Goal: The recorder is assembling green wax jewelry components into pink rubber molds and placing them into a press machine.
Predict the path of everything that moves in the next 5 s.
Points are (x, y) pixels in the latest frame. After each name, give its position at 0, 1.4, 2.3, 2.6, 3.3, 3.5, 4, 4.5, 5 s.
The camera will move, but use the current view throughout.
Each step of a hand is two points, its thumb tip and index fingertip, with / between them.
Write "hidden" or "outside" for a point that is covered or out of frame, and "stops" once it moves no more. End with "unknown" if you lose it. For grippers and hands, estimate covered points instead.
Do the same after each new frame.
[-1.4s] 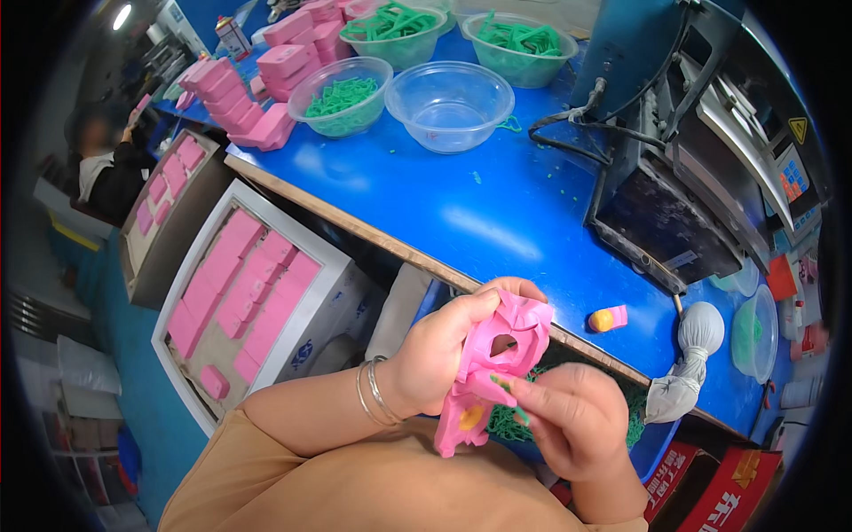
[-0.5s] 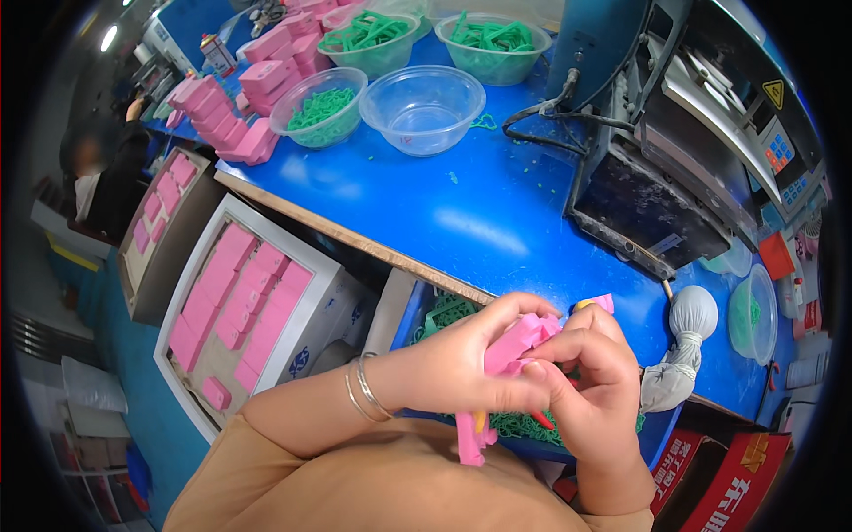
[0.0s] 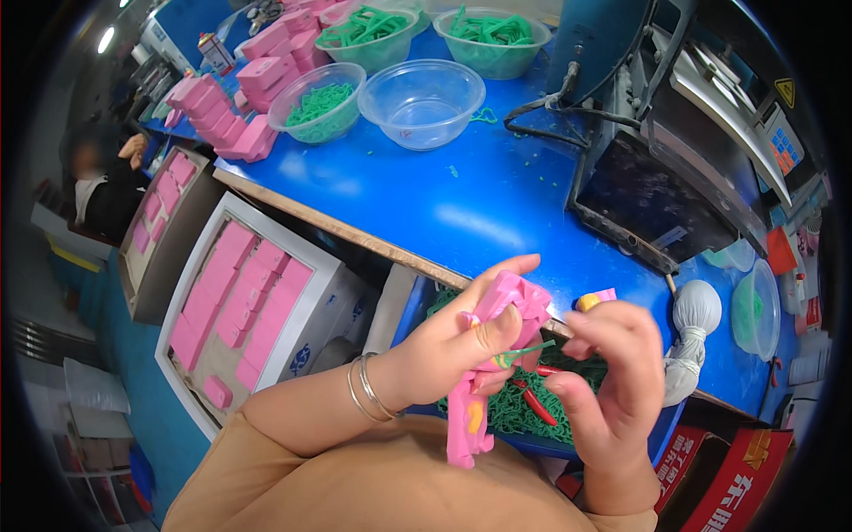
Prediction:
pink rubber mold: (493, 352) (508, 338) (494, 218) stops
green wax ring: (507, 356) (529, 376) (551, 331) (546, 328) (534, 328) (533, 336) (542, 360) stops
left hand: (521, 319)/(528, 268) (529, 325)/(535, 256) (549, 361)/(555, 330) (547, 352)/(549, 338) (539, 354)/(539, 340) (533, 361)/(536, 352) (536, 379)/(542, 368) stops
right hand: (539, 377)/(568, 331) (540, 383)/(549, 369) (576, 355)/(577, 341) (553, 369)/(552, 357) (515, 377)/(533, 403) (568, 357)/(562, 370) (549, 375)/(557, 360) (560, 375)/(558, 365) (562, 371)/(553, 357)

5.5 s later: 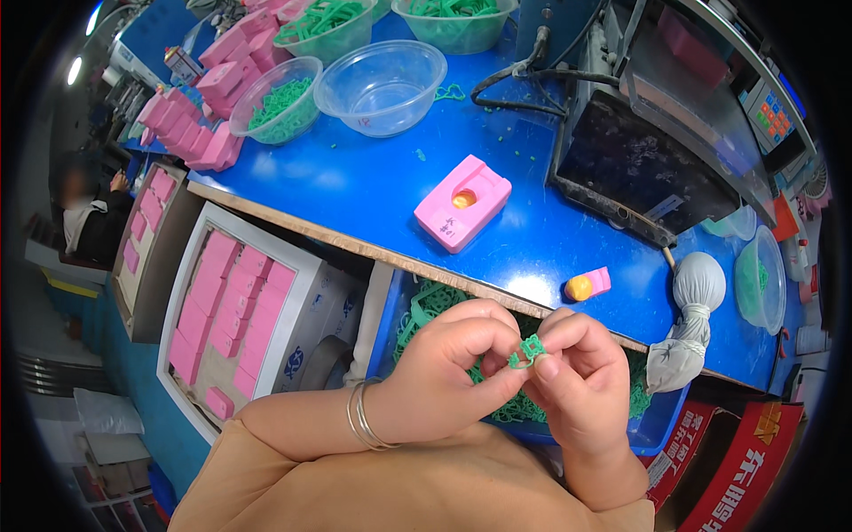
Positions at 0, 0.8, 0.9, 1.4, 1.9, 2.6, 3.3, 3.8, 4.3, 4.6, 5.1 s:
green wax ring: (527, 352) (534, 337) (533, 335) (530, 336) (530, 337) (542, 346) (537, 340) (536, 332) (540, 336) (538, 339) (542, 349)
left hand: (523, 375)/(522, 363) (525, 373)/(534, 353) (524, 370)/(536, 347) (522, 368)/(519, 357) (510, 367)/(508, 358) (511, 348)/(517, 346) (518, 375)/(531, 357) (508, 352)/(512, 336) (511, 360)/(519, 343) (512, 357)/(518, 349) (513, 375)/(512, 366)
right hand: (535, 367)/(538, 347) (557, 344)/(549, 336) (553, 346)/(544, 338) (538, 351)/(538, 342) (552, 349)/(559, 338) (552, 354)/(552, 354) (543, 346)/(528, 357) (528, 367)/(528, 360) (521, 376)/(540, 369) (517, 377)/(540, 364) (547, 358)/(555, 340)

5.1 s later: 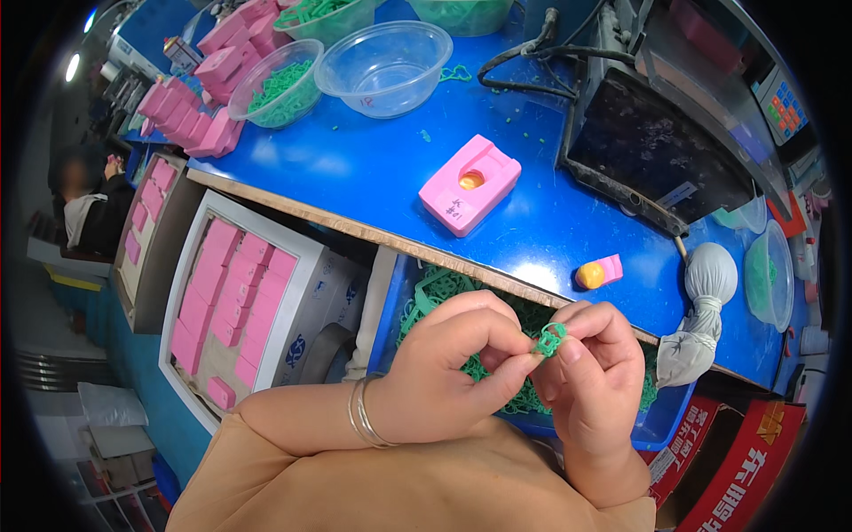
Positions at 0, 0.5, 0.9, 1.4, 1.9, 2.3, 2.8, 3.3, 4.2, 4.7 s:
green wax ring: (551, 339) (547, 338) (546, 338) (549, 340) (550, 342) (510, 316) (529, 329) (536, 318) (544, 341) (547, 347)
wooden-handled carving knife: (682, 247) (682, 247) (682, 247) (682, 247) (682, 247) (682, 247) (667, 253) (667, 293) (623, 419) (623, 416)
left hand: (521, 365)/(520, 356) (523, 359)/(518, 351) (517, 363)/(515, 353) (522, 364)/(517, 356) (526, 362)/(521, 354) (498, 333)/(493, 325) (507, 346)/(498, 331) (527, 347)/(538, 315) (527, 363)/(543, 359) (534, 368)/(544, 363)
right hand: (556, 348)/(565, 330) (550, 352)/(559, 332) (553, 351)/(559, 327) (550, 351)/(559, 330) (549, 355)/(556, 331) (595, 323)/(595, 299) (686, 283)/(693, 249) (686, 299)/(686, 283) (607, 421)/(606, 391) (586, 402)/(599, 379)

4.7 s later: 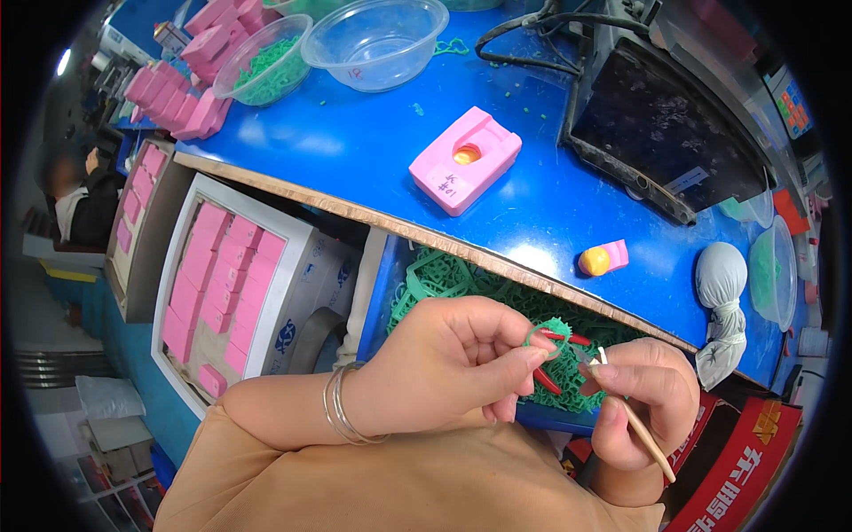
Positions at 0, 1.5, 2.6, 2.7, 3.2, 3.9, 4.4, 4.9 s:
green wax ring: (549, 338) (545, 328) (544, 317) (545, 317) (549, 318) (551, 320) (551, 304) (548, 316)
wooden-handled carving knife: (632, 420) (603, 425) (585, 426) (589, 426) (603, 417) (598, 422) (615, 416) (633, 409)
left hand: (533, 361)/(544, 355) (530, 350)/(546, 341) (524, 338)/(546, 337) (524, 337)/(546, 337) (528, 338)/(550, 341) (528, 340)/(550, 339) (521, 334)/(556, 310) (519, 345)/(553, 328)
right hand: (588, 399)/(603, 375) (567, 405)/(580, 378) (558, 399)/(567, 376) (561, 400)/(571, 379) (576, 399)/(585, 375) (572, 404)/(577, 377) (547, 478)/(566, 471) (626, 410)/(621, 377)

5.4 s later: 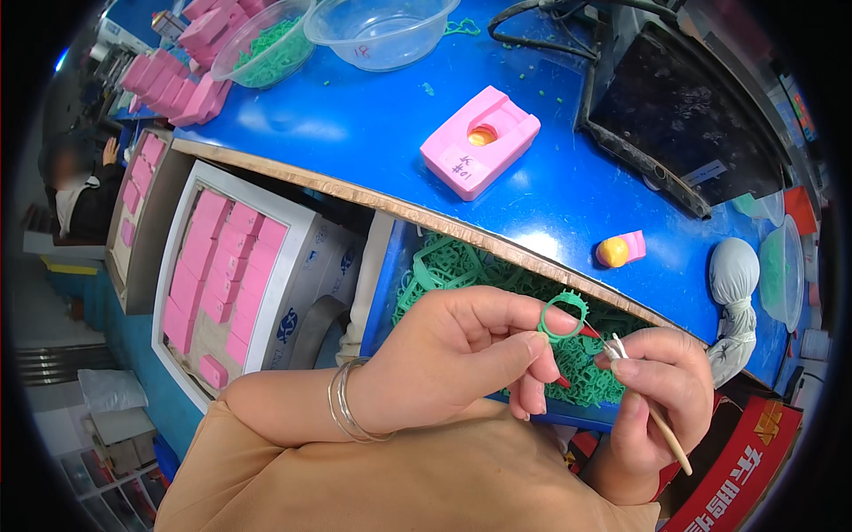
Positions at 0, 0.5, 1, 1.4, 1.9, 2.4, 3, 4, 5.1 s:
green wax ring: (563, 315) (562, 311) (565, 304) (570, 303) (573, 301) (573, 300) (572, 314) (571, 320) (571, 325)
wooden-handled carving knife: (648, 404) (641, 412) (607, 426) (618, 416) (621, 407) (611, 413) (637, 414) (618, 425) (642, 421)
left hand: (531, 341)/(565, 325) (531, 335)/(565, 319) (535, 328)/(569, 309) (534, 322)/(572, 300) (538, 321)/(575, 302) (537, 319)/(574, 299) (548, 362)/(565, 279) (546, 365)/(570, 290) (547, 373)/(571, 291)
right hand: (612, 394)/(619, 367) (598, 400)/(605, 376) (558, 429)/(576, 384) (565, 409)/(587, 376) (570, 400)/(594, 371) (566, 401)/(582, 372) (602, 405)/(627, 380) (578, 412)/(588, 389) (603, 426)/(620, 390)

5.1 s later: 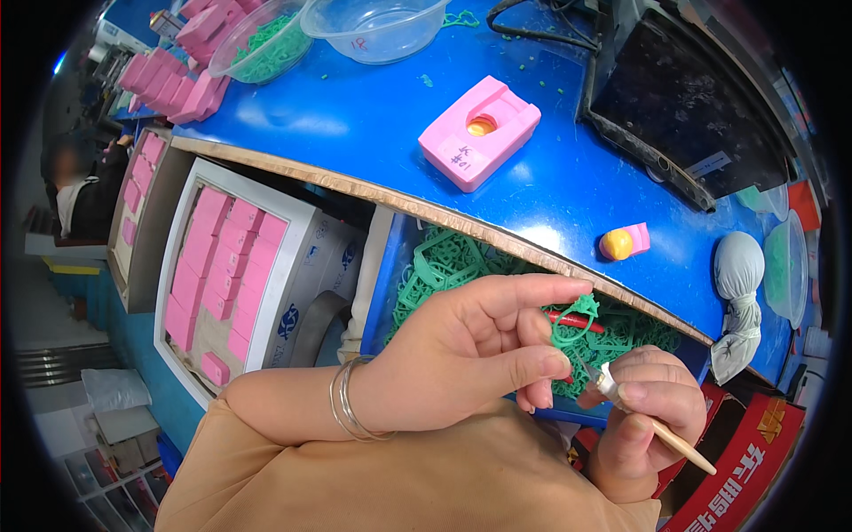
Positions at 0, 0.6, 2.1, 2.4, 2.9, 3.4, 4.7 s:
pink rubber mold: (479, 133) (479, 133) (526, 178) (385, 254) (395, 380) (526, 293) (590, 325)
small pink and yellow mold insert: (623, 241) (623, 241) (558, 299) (502, 421) (582, 408) (666, 241) (679, 240)
wooden-handled carving knife: (646, 419) (643, 422) (681, 281) stops
left hand: (550, 370)/(574, 286) (552, 374)/(578, 285) (525, 244)/(497, 154) (395, 169)/(478, 218) (444, 319)/(492, 342) (549, 304)/(559, 274) (566, 352)/(583, 283)
right hand: (607, 425)/(624, 388) (601, 420)/(621, 386) (584, 285)/(598, 269) (491, 391)/(506, 382) (545, 378)/(567, 366) (622, 304)/(613, 268) (608, 328)/(632, 279)

